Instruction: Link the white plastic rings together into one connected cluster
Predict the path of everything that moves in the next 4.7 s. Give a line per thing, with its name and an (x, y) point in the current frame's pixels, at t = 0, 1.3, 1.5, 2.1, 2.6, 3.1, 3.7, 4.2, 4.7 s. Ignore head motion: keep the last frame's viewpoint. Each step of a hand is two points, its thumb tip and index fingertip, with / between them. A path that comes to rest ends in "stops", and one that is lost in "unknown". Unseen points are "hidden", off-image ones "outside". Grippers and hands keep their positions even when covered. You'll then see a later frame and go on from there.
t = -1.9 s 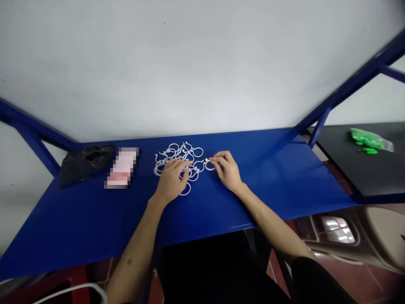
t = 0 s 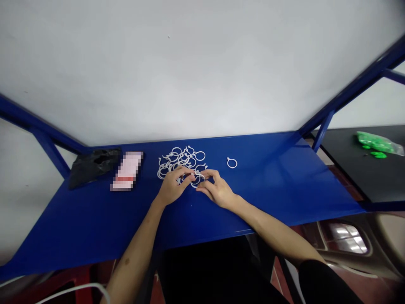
white plastic ring: (197, 180) (196, 180) (197, 179) (228, 160) stops
white plastic ring: hidden hidden hidden hidden (205, 174) (201, 177) (211, 173) (203, 178) (228, 160)
left hand: (193, 175)/(194, 175) (196, 175)/(200, 174) (199, 176)/(201, 174) (215, 187)/(212, 175) (205, 178)/(207, 178) (195, 172)/(195, 173) (199, 176)/(201, 173) (198, 176)/(202, 175) (206, 181)/(206, 172)
right hand: (198, 189)/(199, 187) (205, 183)/(199, 184) (205, 181)/(199, 180) (234, 155)/(234, 155) (218, 167)/(211, 165) (205, 179)/(204, 173) (215, 168)/(213, 164) (208, 178)/(204, 179) (227, 156)/(224, 155)

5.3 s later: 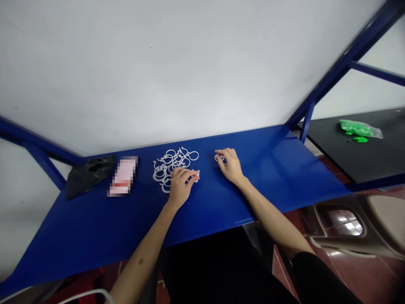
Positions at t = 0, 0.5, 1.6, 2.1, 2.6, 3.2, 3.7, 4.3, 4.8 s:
white plastic ring: (194, 177) (197, 173) (211, 163) (232, 155) stops
white plastic ring: hidden hidden hidden (196, 175) (194, 176) (197, 174) (196, 179) (228, 156) (230, 158)
right hand: (218, 156)/(214, 152) (204, 171)/(200, 167) (212, 159)/(209, 159) (234, 151)/(234, 152) (201, 175)/(198, 169) (201, 172)/(201, 169) (203, 179)/(198, 183) (226, 152)/(224, 151) (226, 152)/(224, 151)

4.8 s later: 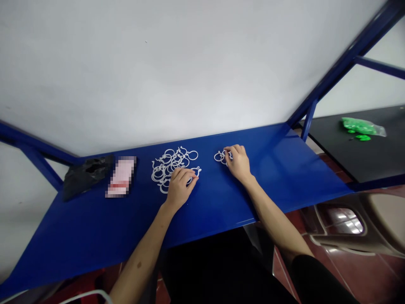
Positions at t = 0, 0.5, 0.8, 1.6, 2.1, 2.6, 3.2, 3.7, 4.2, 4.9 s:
white plastic ring: (195, 173) (198, 174) (198, 178) (217, 162) (220, 162) stops
white plastic ring: hidden hidden hidden (191, 183) (195, 180) (198, 179) (197, 180) (198, 182) (228, 155) hidden
left hand: (196, 177)/(197, 177) (201, 181)/(202, 180) (195, 175)/(196, 172) (194, 180)/(198, 171) (193, 176)/(195, 176) (195, 176)/(194, 180) (196, 177)/(197, 185) (195, 179)/(197, 185) (187, 180)/(193, 173) (191, 175)/(191, 176)
right hand: (226, 152)/(224, 150) (201, 173)/(202, 174) (201, 176)/(199, 175) (218, 158)/(215, 157) (222, 155)/(220, 156) (199, 176)/(198, 173) (203, 179)/(198, 183) (202, 182)/(199, 187) (228, 153)/(224, 152) (211, 166)/(209, 164)

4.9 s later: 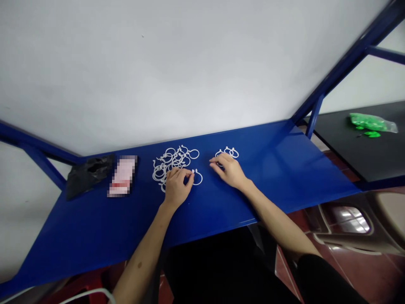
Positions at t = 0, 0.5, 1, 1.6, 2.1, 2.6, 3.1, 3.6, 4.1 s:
white plastic ring: (197, 178) (198, 177) (197, 179) (228, 156) hidden hidden hidden hidden hidden
left hand: (191, 174)/(191, 176) (196, 175)/(196, 177) (196, 178)/(198, 182) (186, 172)/(185, 167) (187, 172)/(190, 169) (202, 181)/(198, 181) (196, 177)/(195, 172) (190, 174)/(193, 172) (187, 177)/(192, 166)
right hand: (211, 165)/(209, 163) (202, 176)/(201, 177) (202, 179)/(199, 182) (226, 151)/(225, 148) (210, 165)/(205, 163) (200, 176)/(197, 171) (204, 173)/(198, 168) (203, 173)/(198, 173) (203, 171)/(201, 171)

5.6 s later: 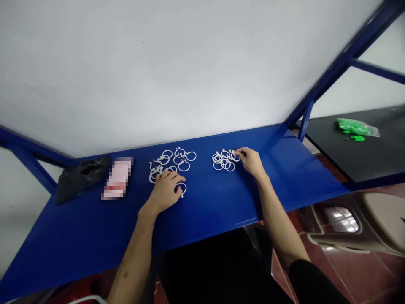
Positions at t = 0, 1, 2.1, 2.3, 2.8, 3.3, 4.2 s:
white plastic ring: (181, 189) (188, 177) (197, 184) (208, 171) (235, 156) hidden hidden
white plastic ring: (184, 165) (184, 165) (184, 165) (184, 165) (186, 171) (196, 174) (199, 183)
left hand: (179, 186)/(186, 182) (183, 175)/(186, 166) (193, 181)/(194, 188) (194, 178)/(196, 172) (189, 176)/(189, 177) (199, 182)/(201, 180) (194, 181)/(196, 183)
right hand: (237, 153)/(234, 153) (218, 161)/(216, 163) (200, 185)/(196, 187) (211, 167)/(207, 167) (233, 151)/(232, 151) (203, 176)/(201, 172) (202, 183)/(200, 187)

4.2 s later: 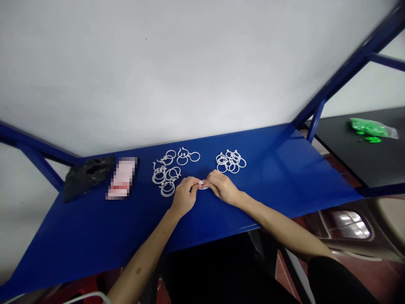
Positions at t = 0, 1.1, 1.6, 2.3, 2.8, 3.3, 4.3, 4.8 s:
white plastic ring: (202, 185) (234, 151) hidden hidden hidden hidden hidden hidden
white plastic ring: (182, 160) (185, 162) (199, 166) (202, 175) (202, 176) (232, 151) hidden hidden
white plastic ring: (195, 156) (195, 156) (195, 156) (195, 156) (195, 156) (195, 156) (195, 166) (206, 172)
left hand: (197, 182)/(200, 185) (188, 167)/(188, 168) (201, 174)/(203, 173) (198, 170)/(198, 167) (197, 172)/(200, 174) (203, 172)/(201, 164) (200, 170)/(199, 171) (209, 180)/(210, 178)
right hand: (206, 185)/(204, 189) (231, 147)/(230, 149) (203, 173)/(202, 169) (208, 173)/(203, 169) (206, 177)/(202, 178) (230, 150)/(228, 150) (235, 150)/(232, 150) (212, 172)/(208, 167)

